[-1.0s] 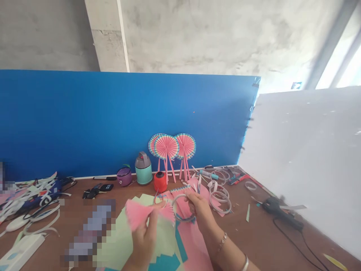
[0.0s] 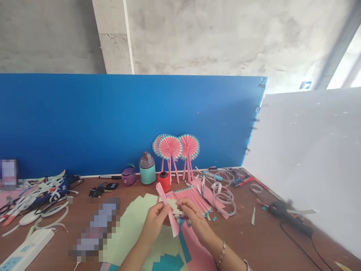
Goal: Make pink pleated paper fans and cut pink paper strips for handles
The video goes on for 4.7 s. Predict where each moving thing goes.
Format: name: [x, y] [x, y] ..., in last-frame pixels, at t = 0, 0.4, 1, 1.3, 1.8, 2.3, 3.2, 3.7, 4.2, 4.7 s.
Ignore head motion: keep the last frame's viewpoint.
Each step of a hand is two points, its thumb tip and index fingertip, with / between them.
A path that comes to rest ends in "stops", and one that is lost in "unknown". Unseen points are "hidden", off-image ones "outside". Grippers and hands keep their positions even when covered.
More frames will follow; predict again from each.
pink pleated paper with teal edges: [168, 209] [169, 210] [169, 210] [169, 211] [167, 206] [156, 202] [162, 208] [163, 213] [161, 217] [160, 245]
thin roll of double-sided tape: [181, 215] [180, 214] [180, 212] [176, 208] [179, 203] [171, 202] [163, 205] stops
left hand: [175, 204]/[176, 213] [175, 204]/[177, 213] [172, 204]/[177, 210] [173, 206]/[179, 210] [171, 201]/[176, 204] [160, 198]/[159, 212] [158, 195]/[156, 210] [156, 195]/[155, 213] [153, 195]/[152, 211] [177, 210]/[174, 226]
right hand: [187, 204]/[181, 206] [187, 209]/[177, 198] [185, 217]/[177, 200] [187, 218]/[178, 196] [188, 205]/[185, 191] [181, 214]/[175, 202] [173, 227]/[175, 229] [173, 232]/[177, 236] [171, 243]/[175, 241] [180, 211]/[179, 224]

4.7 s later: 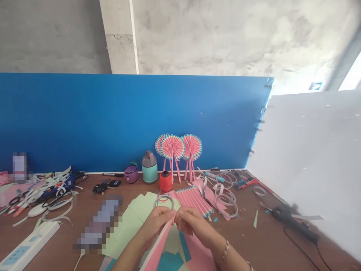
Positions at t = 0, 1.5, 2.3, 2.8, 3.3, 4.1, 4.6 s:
pink pleated paper with teal edges: [160, 242] [168, 210] [169, 206] [168, 202] [170, 198] [172, 197] [168, 197]
left hand: [178, 209]/[174, 224] [178, 211]/[183, 211] [178, 210]/[182, 212] [177, 210]/[182, 210] [176, 211]/[181, 208] [175, 213]/[180, 218] [176, 211]/[181, 216]

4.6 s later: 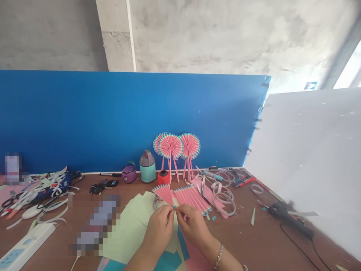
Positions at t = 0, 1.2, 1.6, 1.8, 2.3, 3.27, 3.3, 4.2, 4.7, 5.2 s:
pink pleated paper with teal edges: [166, 196] [166, 199] [163, 200] [161, 202] [178, 187] [163, 242] [163, 242] [161, 241] [163, 237] [162, 222]
white tape backing strip: hidden hidden hidden hidden [143, 185] [148, 217] [147, 222] hidden hidden hidden
left hand: [174, 211]/[179, 215] [173, 213]/[176, 222] [173, 213]/[175, 219] [173, 212]/[174, 217] [128, 192]/[126, 193] [152, 196]/[152, 203] [150, 194]/[151, 203] [176, 219]/[181, 227] [177, 210]/[181, 220] [166, 199]/[169, 201]
right hand: [181, 211]/[178, 219] [181, 214]/[178, 221] [180, 212]/[177, 220] [180, 212]/[178, 220] [198, 191]/[196, 194] [187, 218]/[187, 223] [187, 218]/[187, 223] [185, 218]/[185, 222] [189, 202]/[186, 202] [196, 209]/[196, 193]

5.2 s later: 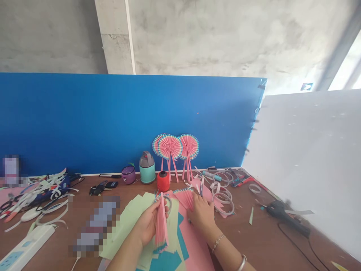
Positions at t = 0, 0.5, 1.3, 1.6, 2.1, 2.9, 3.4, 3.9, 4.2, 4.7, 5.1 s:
pink pleated paper with teal edges: [161, 222] [162, 220] [162, 229] [165, 233] [163, 227] [166, 226] stops
pink pleated paper with teal edges: [186, 201] [174, 198] [177, 230] [180, 234] [194, 223] [190, 219] stops
left hand: [166, 200]/[169, 202] [165, 198]/[168, 198] [169, 204]/[174, 210] [172, 207]/[177, 215] [170, 201]/[174, 204] [173, 203]/[174, 198] [175, 206]/[173, 199] [174, 203]/[176, 197] stops
right hand: [196, 209]/[195, 193] [190, 213]/[179, 201] [179, 215]/[179, 206] [179, 221]/[179, 216] [188, 215]/[186, 212] [187, 208]/[185, 207] [185, 209]/[183, 210] stops

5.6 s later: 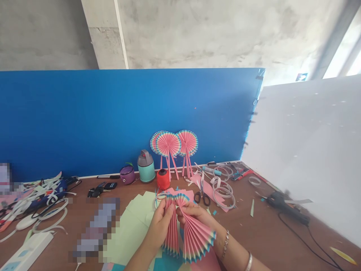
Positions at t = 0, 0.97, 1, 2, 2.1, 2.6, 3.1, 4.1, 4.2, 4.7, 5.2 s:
pink pleated paper with teal edges: [172, 226] [174, 229] [174, 229] [175, 230] [175, 230] [176, 230] [176, 230] [165, 215] stops
pink pleated paper with teal edges: [192, 228] [192, 230] [192, 230] [191, 230] [190, 230] [192, 229] [190, 230] [170, 213] [170, 213] [170, 213] [168, 213]
left hand: [177, 204]/[177, 198] [180, 204]/[185, 204] [180, 204]/[185, 204] [179, 205]/[185, 205] [179, 205]/[185, 206] [180, 205]/[186, 207] [181, 206]/[186, 205] [163, 194]/[166, 194] [163, 195]/[166, 195] [163, 196]/[165, 196] [162, 197]/[164, 199]
right hand: [185, 209]/[182, 210] [183, 211]/[180, 216] [182, 211]/[180, 216] [182, 212]/[178, 217] [182, 212]/[178, 218] [183, 212]/[178, 215] [183, 212]/[178, 217] [183, 217]/[186, 222] [183, 218]/[186, 222] [182, 222]/[184, 222] [179, 230]/[179, 229]

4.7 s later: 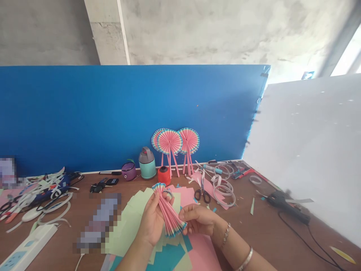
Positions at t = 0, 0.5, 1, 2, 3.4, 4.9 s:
pink pleated paper with teal edges: [166, 211] [165, 211] [163, 210] [166, 197] [170, 203] [168, 195]
pink pleated paper with teal edges: [170, 209] [168, 209] [166, 209] [167, 197] [171, 203] [171, 190]
left hand: [163, 192]/[166, 192] [162, 193]/[165, 195] [161, 194]/[162, 195] [175, 198]/[177, 193] [167, 195]/[173, 193] [166, 192]/[167, 192]
right hand: [183, 218]/[185, 218] [179, 225]/[180, 225] [175, 231]/[171, 225] [177, 217]/[177, 213] [178, 210]/[176, 212] [184, 204]/[181, 201]

